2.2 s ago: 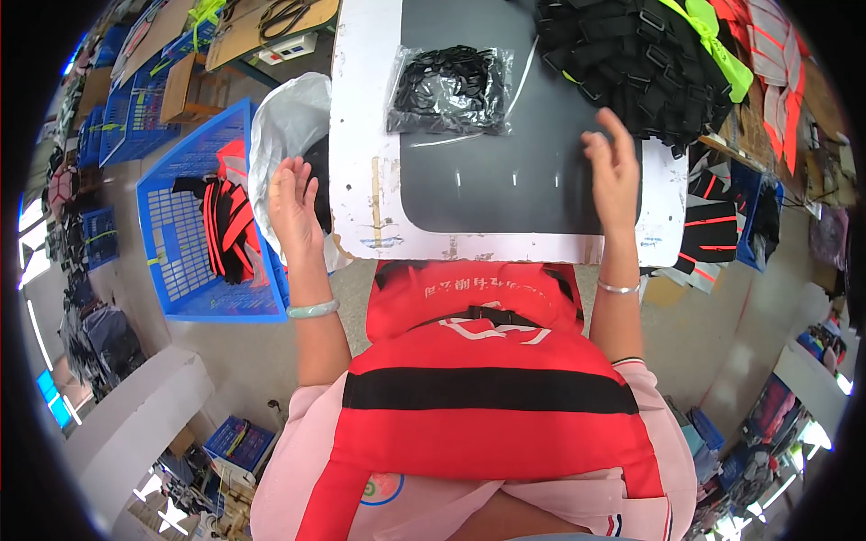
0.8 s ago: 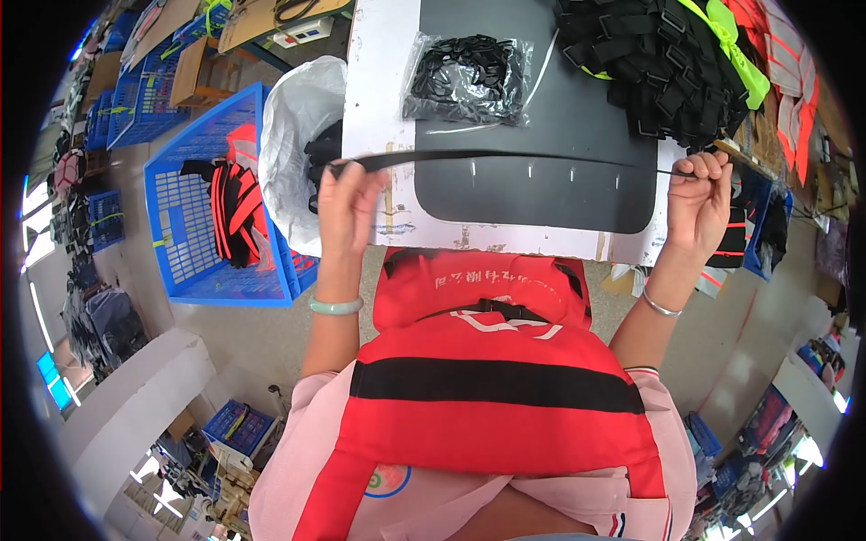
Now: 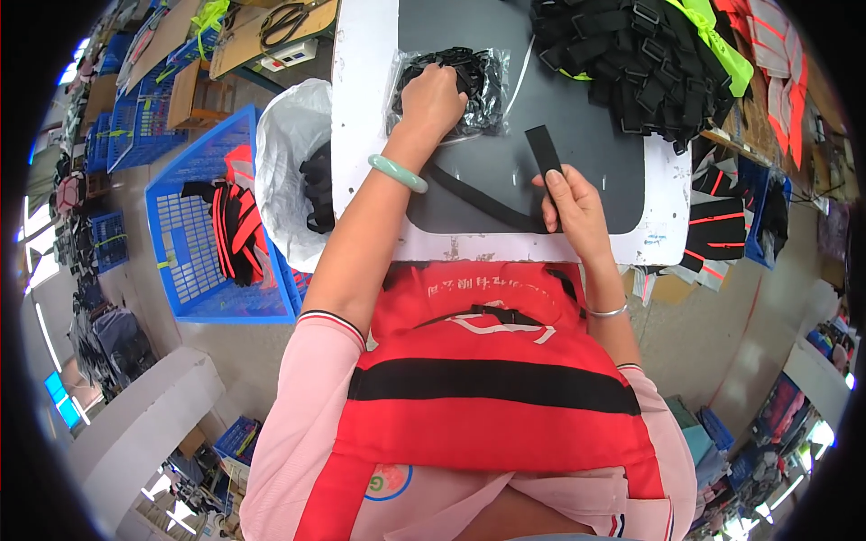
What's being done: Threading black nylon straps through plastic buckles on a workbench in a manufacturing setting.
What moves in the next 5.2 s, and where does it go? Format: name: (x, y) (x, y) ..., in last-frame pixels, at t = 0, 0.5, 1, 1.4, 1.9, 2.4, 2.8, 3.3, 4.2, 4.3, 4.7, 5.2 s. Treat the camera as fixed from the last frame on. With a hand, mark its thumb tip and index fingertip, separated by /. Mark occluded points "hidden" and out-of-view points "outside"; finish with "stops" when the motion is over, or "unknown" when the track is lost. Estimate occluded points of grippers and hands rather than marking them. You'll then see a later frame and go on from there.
black nylon strap with slider: (490, 207) (486, 204) (486, 231) (491, 252) (490, 253) (496, 254) (490, 254) (490, 253) (495, 245) (505, 251) (505, 244) (490, 236)
small black plastic buckle: hidden hidden hidden (490, 164) (486, 174) (497, 194) (501, 194) hidden hidden hidden hidden hidden
left hand: (461, 94)/(445, 85) (462, 88)/(447, 78) (476, 139)/(474, 135) (479, 158)/(482, 151) (485, 186)/(487, 171) (497, 206)/(500, 189) (493, 199)/(490, 195) (490, 202)/(484, 199) (495, 219)/(501, 182) (511, 233)/(505, 180) (517, 255)/(494, 174) (512, 255)/(492, 220)
right hand: (553, 173)/(537, 186) (537, 180)/(527, 194) (517, 176)/(525, 186) (505, 182)/(512, 189) (500, 191)/(512, 199) (514, 206)/(518, 210) (511, 188)/(512, 185) (497, 197)/(501, 187) (503, 218)/(501, 235) (502, 217)/(499, 235) (513, 221)/(512, 234) (514, 232)/(491, 222)

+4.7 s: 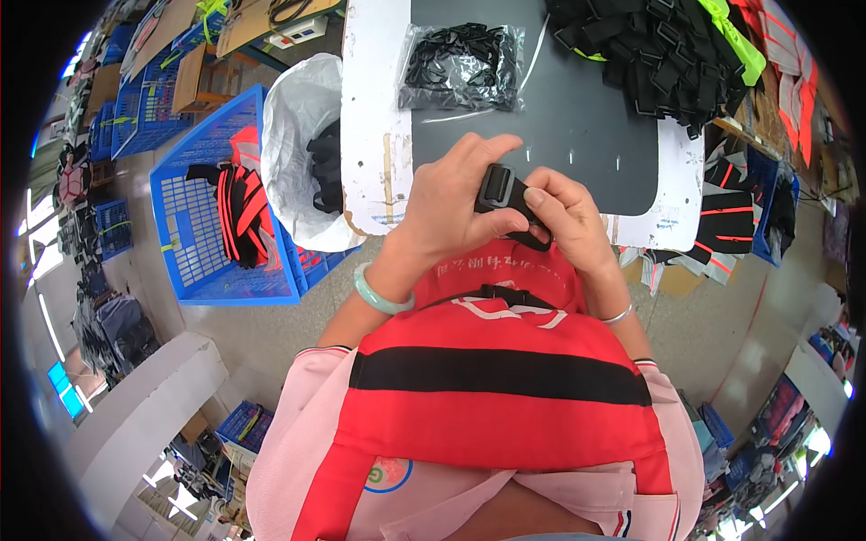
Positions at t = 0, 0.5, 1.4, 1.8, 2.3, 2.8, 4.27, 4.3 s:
black nylon strap with slider: (521, 216) (506, 208) (553, 198) (523, 192) (525, 195) (524, 202) (518, 181) (518, 181)
left hand: (534, 227)/(511, 144) (528, 228)/(508, 192) (524, 208)/(523, 174) (519, 209)/(521, 174) (523, 213)/(529, 174) (524, 220)/(535, 181) (513, 185)/(500, 174) (512, 185)/(503, 175)
right hand: (530, 194)/(528, 207) (531, 204)/(507, 193) (612, 159)/(607, 173) (546, 186)/(559, 199) (554, 178)/(565, 199) (551, 188)/(559, 209) (513, 204)/(526, 161) (513, 204)/(525, 161)

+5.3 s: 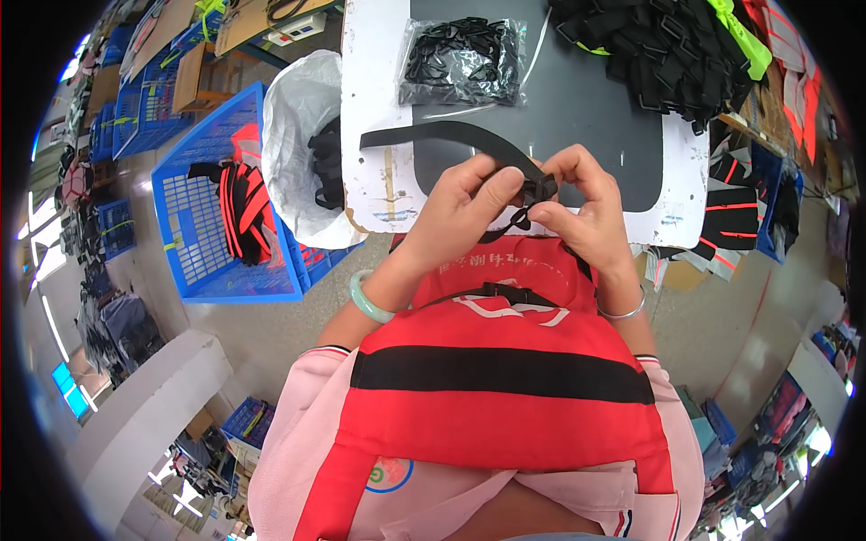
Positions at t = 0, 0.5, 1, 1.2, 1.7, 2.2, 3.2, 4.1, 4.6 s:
black nylon strap with slider: (507, 156) (521, 150) (280, 149) (283, 160) hidden hidden hidden hidden hidden
black nylon strap with slider: hidden hidden hidden hidden hidden (611, 84) (564, 114) (496, 144) (497, 212)
left hand: (514, 177)/(524, 177) (522, 178)/(545, 166) (256, 135)/(278, 112) (261, 158)/(281, 139) (285, 163)/(300, 147) (449, 152)/(460, 149) (517, 180)/(513, 165) (343, 112)/(346, 105) (481, 78)/(470, 71)
right hand: (524, 210)/(543, 178) (550, 169)/(546, 178) (531, 172)/(532, 188) (529, 172)/(529, 184) (595, 121)/(612, 94) (602, 107)/(617, 96) (517, 210)/(519, 190) (705, 137)/(671, 128) (570, 157)/(573, 170)

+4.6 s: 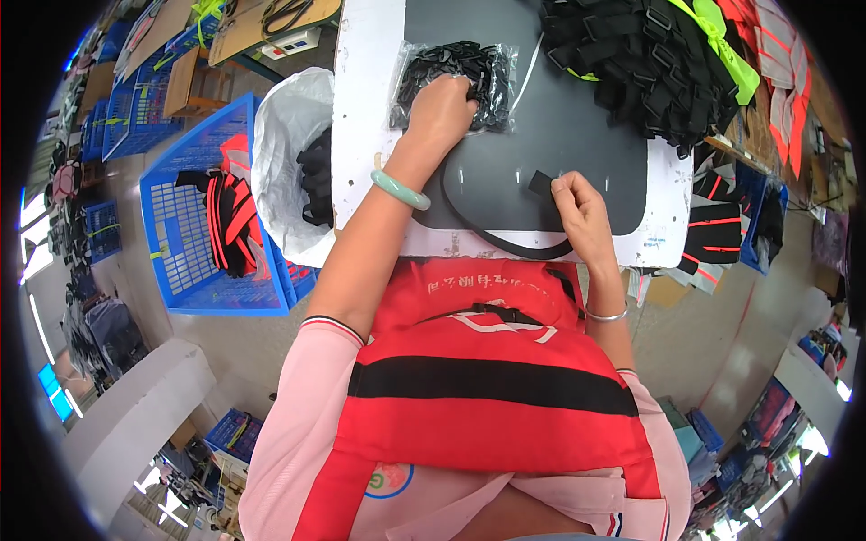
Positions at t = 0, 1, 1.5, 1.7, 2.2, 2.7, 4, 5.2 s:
black nylon strap with slider: (484, 235) (488, 253) (496, 251) (503, 251) (496, 251) stops
small black plastic buckle: hidden (504, 168) (507, 195) (505, 188) (508, 178) (512, 179) (522, 191) hidden
left hand: (473, 102)/(463, 94) (499, 175)/(505, 162) (499, 200)/(505, 190) (499, 193)/(501, 181) (503, 189)/(505, 172) (503, 189)/(510, 168) (521, 205)/(524, 179) (509, 192)/(504, 191)
right hand: (557, 183)/(560, 196) (524, 179)/(530, 180) (524, 200)/(532, 201) (532, 195)/(539, 197) (529, 190)/(537, 196) (533, 192)/(540, 196) (536, 192)/(537, 197) (508, 217)/(521, 194)

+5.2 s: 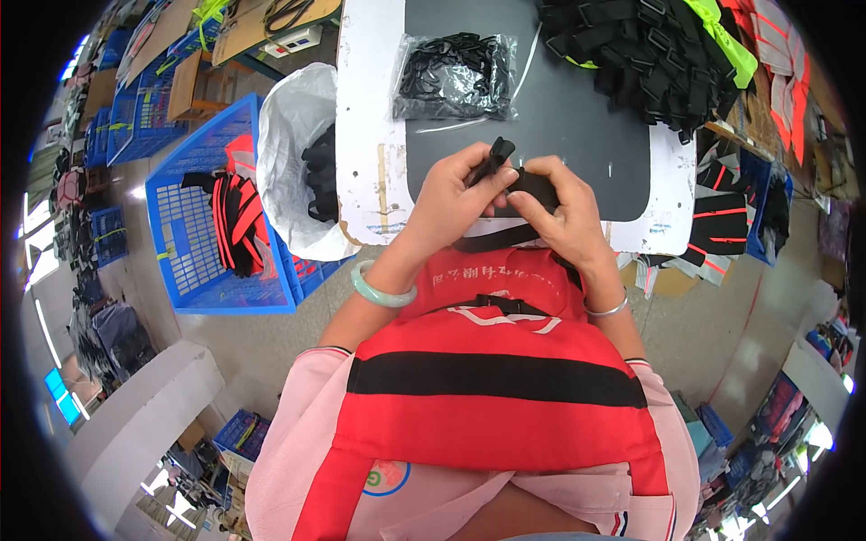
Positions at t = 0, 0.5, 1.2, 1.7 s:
black nylon strap with slider: (501, 238) (500, 234) (520, 197) (548, 177)
left hand: (511, 175)/(507, 175) (497, 162)/(497, 164) (535, 208)/(525, 157) (512, 203)/(506, 169)
right hand: (511, 201)/(524, 179) (543, 202)/(543, 202) (541, 181)/(528, 196) (683, 168)/(671, 170)

